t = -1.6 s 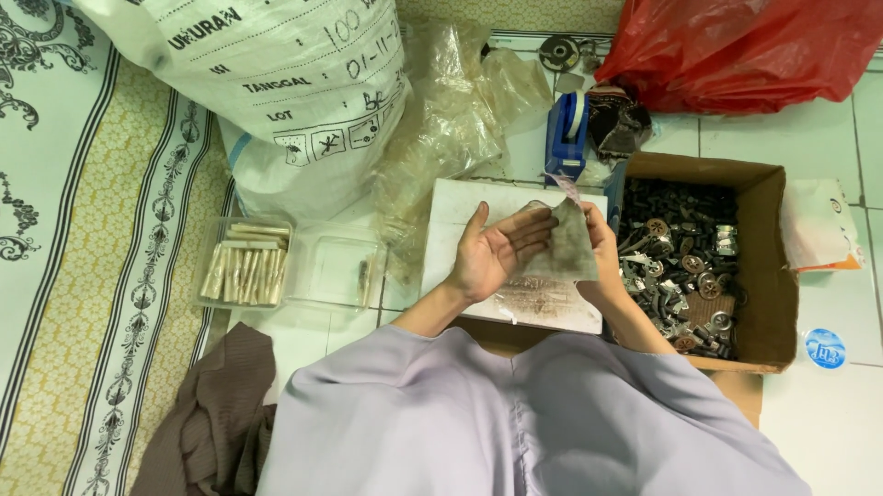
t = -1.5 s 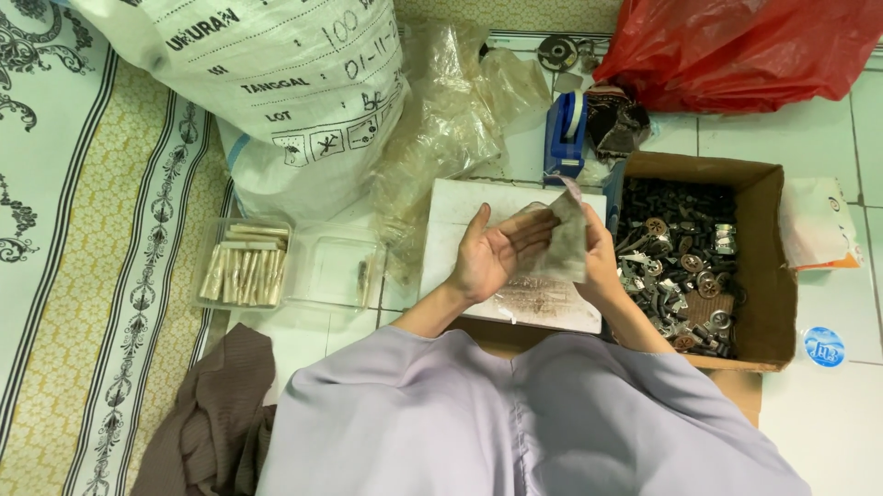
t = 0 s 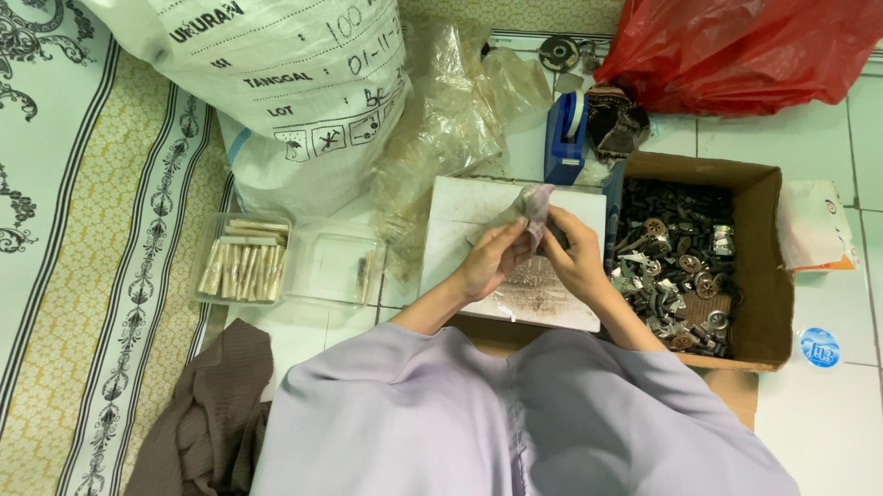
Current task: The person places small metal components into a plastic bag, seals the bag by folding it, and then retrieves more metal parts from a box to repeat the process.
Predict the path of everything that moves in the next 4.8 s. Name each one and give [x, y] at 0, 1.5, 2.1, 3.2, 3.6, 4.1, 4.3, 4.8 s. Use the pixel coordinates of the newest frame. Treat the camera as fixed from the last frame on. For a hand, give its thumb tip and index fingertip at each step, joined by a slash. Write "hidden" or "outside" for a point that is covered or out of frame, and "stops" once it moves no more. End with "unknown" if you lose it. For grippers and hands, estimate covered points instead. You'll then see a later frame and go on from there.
stained gray-lilac cloth rag: [530, 223] [532, 224] [579, 206] [540, 221] [551, 224] [521, 231] [530, 237] [521, 215]
left hand: [520, 213]/[531, 231] [535, 239]/[538, 219] [441, 171]/[537, 189] [542, 229]/[536, 218] [472, 170]/[507, 172] [525, 225]/[519, 220] [526, 242]/[533, 226] [508, 225]/[517, 197]
right hand: [535, 228]/[530, 205] [542, 222]/[531, 219] [611, 186]/[595, 189] [533, 233]/[536, 226] [588, 202]/[582, 188] [523, 242]/[529, 233] [523, 257]/[544, 217] [535, 216]/[520, 207]

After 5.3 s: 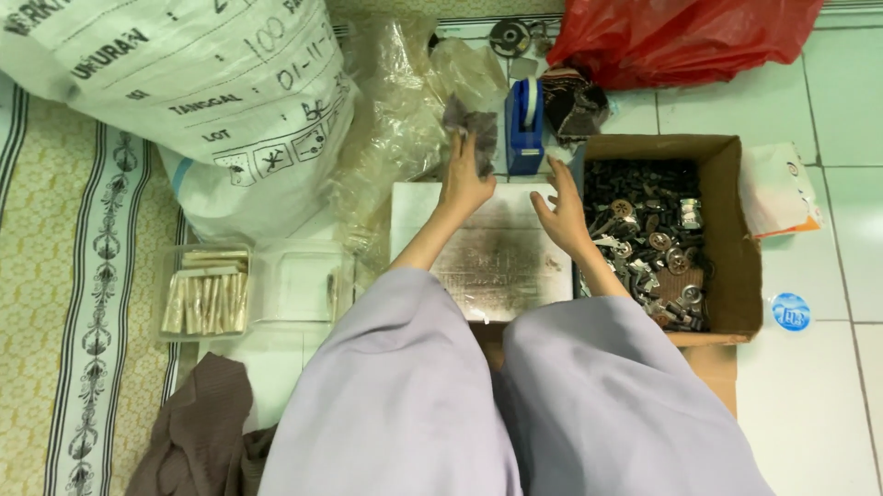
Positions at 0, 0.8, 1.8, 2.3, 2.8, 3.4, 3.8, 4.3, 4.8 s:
stained gray-lilac cloth rag: [472, 130] [498, 140] stops
left hand: [495, 176]/[478, 132] [596, 282]/[610, 264] [598, 280]/[598, 268] [594, 279]/[609, 261] [630, 261]/[625, 238] [609, 249]/[613, 233] [587, 277]/[594, 264] [586, 277]/[591, 271] [598, 272]/[595, 276]
right hand: [533, 192]/[552, 157] [604, 294]/[625, 263] [638, 271]/[637, 263] [656, 266]/[655, 265] [644, 258]/[641, 260] [626, 270]/[633, 258] [609, 283]/[624, 267] [602, 280]/[609, 271] [605, 280]/[607, 276]

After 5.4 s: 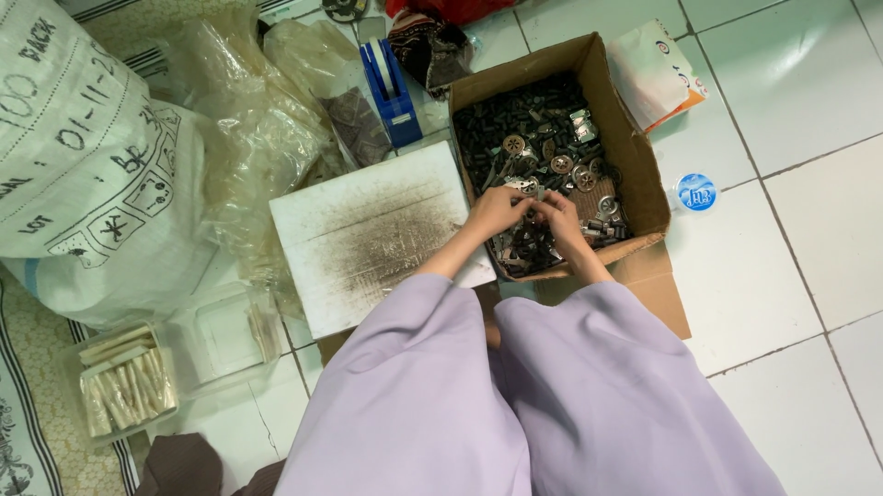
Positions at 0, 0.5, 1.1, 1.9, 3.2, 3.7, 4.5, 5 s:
small T-shaped metal bracket: hidden hidden hidden hidden [511, 189] [443, 226] [440, 209] [448, 225]
left hand: [533, 200]/[529, 199] [523, 195]/[522, 191] [526, 190]/[519, 171] [518, 194]/[523, 192] [505, 187]/[506, 175] [435, 232]/[433, 227] [444, 213]/[442, 201] [525, 220]/[528, 208]
right hand: [531, 199]/[530, 199] [538, 193]/[535, 192] [542, 194]/[538, 192] [565, 216]/[573, 197] [506, 187]/[515, 182] [444, 231]/[449, 224] [459, 202]/[467, 182] [534, 234]/[549, 198]

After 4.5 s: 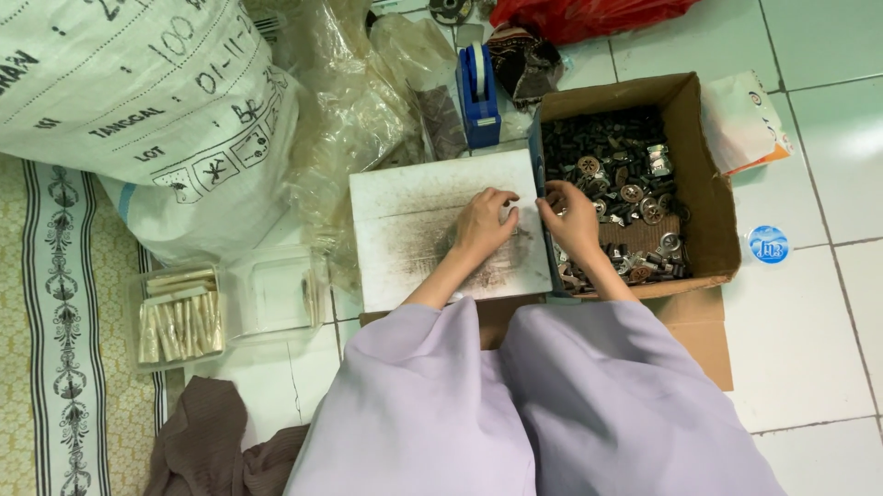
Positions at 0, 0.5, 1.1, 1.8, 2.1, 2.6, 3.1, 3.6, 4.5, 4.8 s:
left hand: [519, 213]/[519, 201] [589, 238]/[593, 226] [564, 263]/[565, 259] [568, 270]/[566, 264] [569, 271]/[565, 266] [588, 256]/[582, 246] [605, 225]/[594, 220] [608, 215]/[598, 214] [616, 214]/[598, 204] [622, 220]/[610, 199]
right hand: [538, 204]/[548, 187] [594, 253]/[614, 221] [579, 269]/[593, 252] [574, 272]/[583, 263] [576, 270]/[582, 261] [602, 241]/[602, 240] [629, 211]/[630, 209] [618, 217]/[619, 204] stops

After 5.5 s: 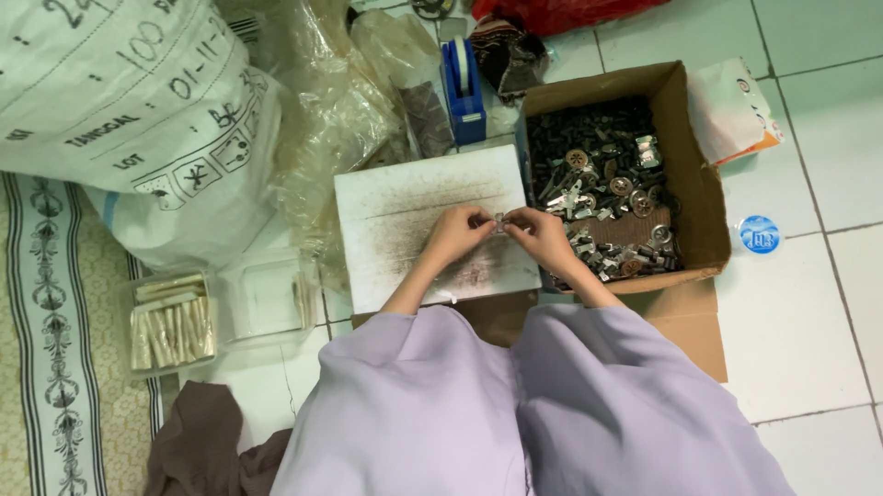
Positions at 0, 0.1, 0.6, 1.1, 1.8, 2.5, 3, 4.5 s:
small flat metal strip: [498, 222] [480, 229] [458, 230] stops
left hand: [494, 223]/[491, 221] [474, 230]/[470, 228] [454, 236]/[444, 223] [571, 229]/[575, 211] [548, 239]/[550, 236] [555, 244]/[549, 237] [562, 240]/[554, 234] [586, 221]/[587, 207]
right hand: [505, 226]/[504, 216] [487, 232]/[486, 220] [468, 234]/[466, 224] [568, 202]/[584, 183] [561, 263]/[573, 239] [562, 266]/[575, 248] [578, 233]/[582, 227] [592, 215]/[597, 207]

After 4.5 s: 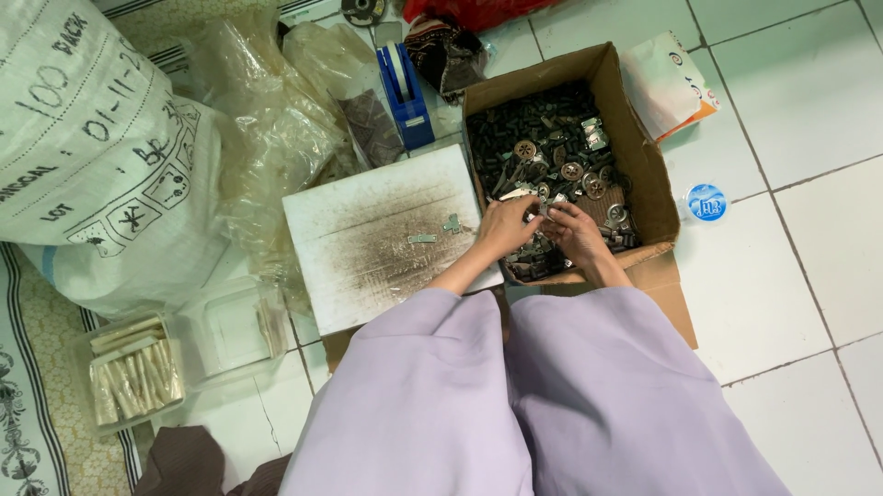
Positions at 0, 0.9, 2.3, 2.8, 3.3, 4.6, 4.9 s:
small bent metal strip: [544, 208] [540, 205] [382, 241] stops
left hand: [542, 218]/[542, 204] [542, 212]/[537, 209] [371, 253]/[369, 245] [433, 211]/[433, 194] [533, 239]/[537, 224] [525, 237]/[523, 233] [535, 222]/[532, 216]
right hand: [547, 211]/[552, 202] [546, 201]/[539, 200] [381, 247]/[378, 241] [463, 180]/[462, 177] [544, 226]/[554, 205] [531, 242]/[529, 233] [552, 214]/[549, 210]

